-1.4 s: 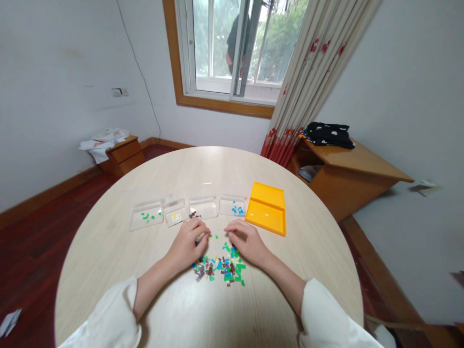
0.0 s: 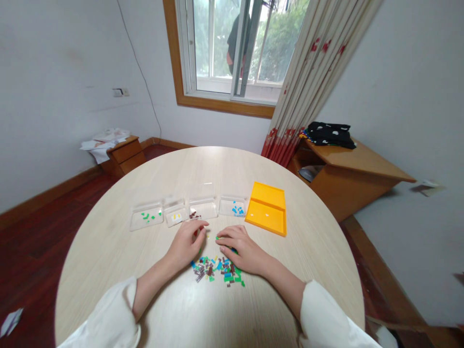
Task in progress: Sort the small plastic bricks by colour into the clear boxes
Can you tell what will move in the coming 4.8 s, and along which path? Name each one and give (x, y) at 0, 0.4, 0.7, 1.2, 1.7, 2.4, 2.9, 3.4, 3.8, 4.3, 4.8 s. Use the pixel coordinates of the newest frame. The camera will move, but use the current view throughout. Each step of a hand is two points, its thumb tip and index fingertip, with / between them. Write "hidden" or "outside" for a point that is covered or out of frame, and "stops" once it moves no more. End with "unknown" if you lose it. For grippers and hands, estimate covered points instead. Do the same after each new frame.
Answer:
small green brick: (217, 239) (218, 234) (220, 228) (215, 232) (205, 221) (140, 201) (147, 213) hidden hidden hidden hidden
small green brick: hidden hidden hidden hidden hidden hidden hidden hidden hidden (191, 251) (196, 262)
left hand: (205, 230)/(209, 227) (204, 222)/(204, 219) (202, 220)/(208, 222) (205, 222)/(213, 227) (191, 212)/(202, 216) (126, 196)/(132, 198) (130, 197)/(134, 197) (171, 215)/(174, 214) (182, 222)/(186, 222) (193, 232)/(198, 245) (183, 221)/(182, 228)
right hand: (220, 249)/(215, 247) (223, 243)/(214, 242) (226, 238)/(216, 233) (224, 246)/(209, 237) (225, 242)/(213, 235) (225, 241)/(213, 234) (224, 243)/(215, 241) (200, 280)/(193, 261) (200, 274)/(196, 262) (198, 273)/(185, 258) (206, 266)/(197, 267)

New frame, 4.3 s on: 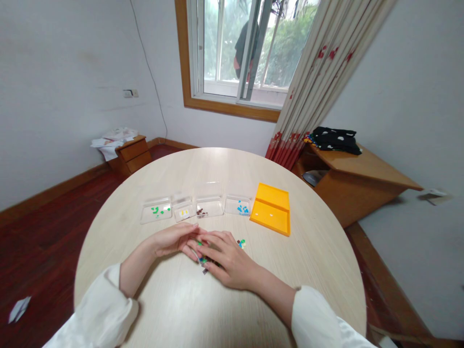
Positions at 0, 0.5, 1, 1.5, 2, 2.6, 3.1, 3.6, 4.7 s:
small green brick: (200, 244) (204, 254) (205, 252) (207, 243) (202, 238) hidden hidden hidden hidden
left hand: (201, 226)/(206, 239) (192, 216)/(191, 223) (198, 221)/(192, 230) (205, 236)/(208, 243) (205, 235)/(204, 236) (154, 206)/(158, 204) (156, 209)/(159, 207) (156, 209)/(159, 207) (158, 205)/(160, 203)
right hand: (206, 265)/(194, 250) (213, 259)/(205, 260) (208, 264)/(202, 262) (213, 257)/(202, 250) (214, 256)/(203, 249) (208, 270)/(203, 271) (210, 258)/(206, 261) (209, 265)/(204, 265) (217, 249)/(214, 253)

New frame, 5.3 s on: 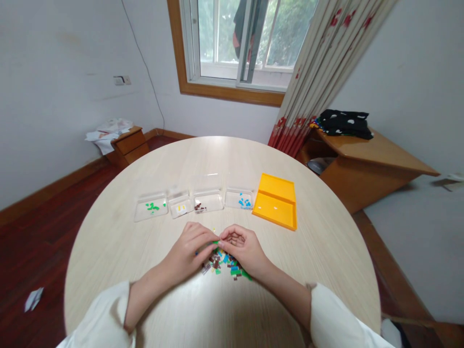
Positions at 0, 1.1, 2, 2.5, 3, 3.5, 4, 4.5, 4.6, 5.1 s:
small green brick: (218, 243) (151, 203) hidden hidden hidden hidden hidden hidden hidden hidden
flat green brick: hidden hidden hidden (230, 241) (225, 247) (221, 241) (184, 207) (152, 204) stops
long green brick: hidden hidden hidden hidden hidden hidden hidden (250, 258) (247, 254) (241, 242)
left hand: (216, 245)/(221, 242) (149, 204)/(148, 204) (154, 201)/(154, 202) (211, 228)/(213, 229) (223, 248)/(229, 248) (219, 241)/(221, 243) (182, 209)/(182, 209) (150, 207)/(148, 209) stops
right hand: (214, 246)/(222, 240) (242, 228)/(238, 231) (231, 249)/(234, 245) (233, 242)/(233, 244) (227, 244)/(229, 250) (233, 253)/(233, 256) (257, 260)/(248, 263) (256, 258)/(249, 265) (252, 256)/(249, 261) (243, 243)/(240, 245)

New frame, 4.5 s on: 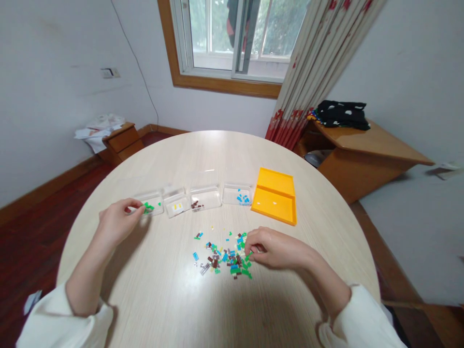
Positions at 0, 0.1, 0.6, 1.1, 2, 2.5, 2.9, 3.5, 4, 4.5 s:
long green brick: (249, 255) (247, 251) (240, 240) (239, 235) (230, 248) (224, 251) (218, 244) (212, 237) (210, 236) (207, 232)
left hand: (144, 207)/(142, 210) (143, 207)/(141, 210) (143, 207)/(141, 208) (143, 206)/(143, 207) (222, 253)/(220, 248) (223, 255)/(221, 256) (216, 246)/(215, 249) (210, 241)/(206, 246) (209, 240)/(207, 243) (205, 235)/(203, 239)
right hand: (256, 255)/(249, 262) (252, 254)/(249, 259) (242, 241)/(239, 244) (241, 238)/(242, 240) (229, 251)/(233, 250) (224, 255)/(225, 254) (246, 236)/(241, 240) (248, 249)/(241, 248) (252, 248)/(243, 247) (248, 248)/(248, 251)

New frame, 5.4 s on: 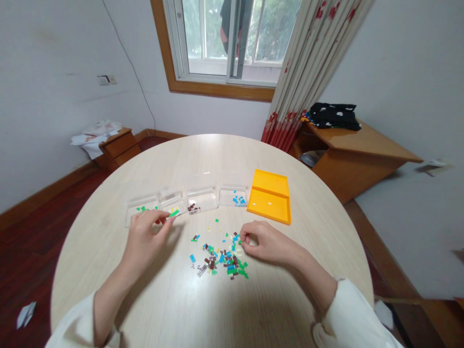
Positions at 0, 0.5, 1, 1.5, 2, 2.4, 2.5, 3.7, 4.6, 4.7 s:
long green brick: (174, 214) (142, 206) (140, 206) hidden hidden hidden hidden hidden hidden hidden
small green brick: hidden hidden hidden hidden (229, 236) (220, 253) (219, 253) (200, 232) (183, 221) (183, 220)
left hand: (173, 218)/(170, 221) (140, 210)/(139, 211) (133, 208)/(133, 206) (135, 207)/(134, 201) (186, 229)/(188, 226) (220, 256)/(222, 254) (220, 255)/(222, 254) (197, 235)/(201, 233) (182, 223)/(182, 224) (180, 222)/(180, 223)
right hand: (247, 243)/(243, 247) (245, 240)/(235, 243) (244, 240)/(235, 243) (244, 239)/(235, 241) (231, 238)/(232, 236) (220, 254)/(221, 253) (220, 254)/(221, 253) (220, 241)/(214, 230) stops

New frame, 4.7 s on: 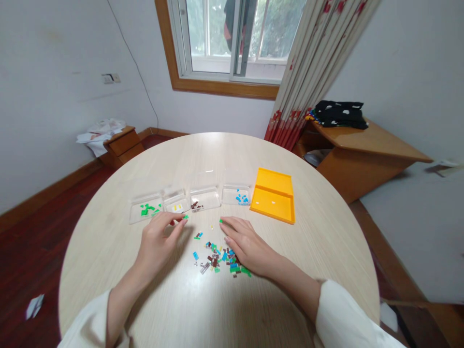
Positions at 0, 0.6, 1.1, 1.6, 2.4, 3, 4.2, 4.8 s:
small green brick: (186, 217) (143, 205) hidden hidden hidden hidden hidden hidden
tiny green brick: (221, 221) (221, 223) (221, 223) (219, 223) (209, 234) (189, 220) (179, 215) (135, 204)
left hand: (183, 220)/(184, 220) (142, 208)/(142, 208) (139, 208)/(137, 198) (171, 213)/(172, 214) (207, 234)/(211, 241) (187, 222)/(188, 228) (178, 219)/(176, 219) (137, 206)/(133, 203)
right hand: (227, 239)/(217, 229) (227, 239)/(217, 229) (227, 240)/(218, 230) (225, 241)/(216, 229) (219, 256)/(203, 242) (238, 228)/(231, 228) (232, 237)/(229, 238) (231, 239)/(230, 241)

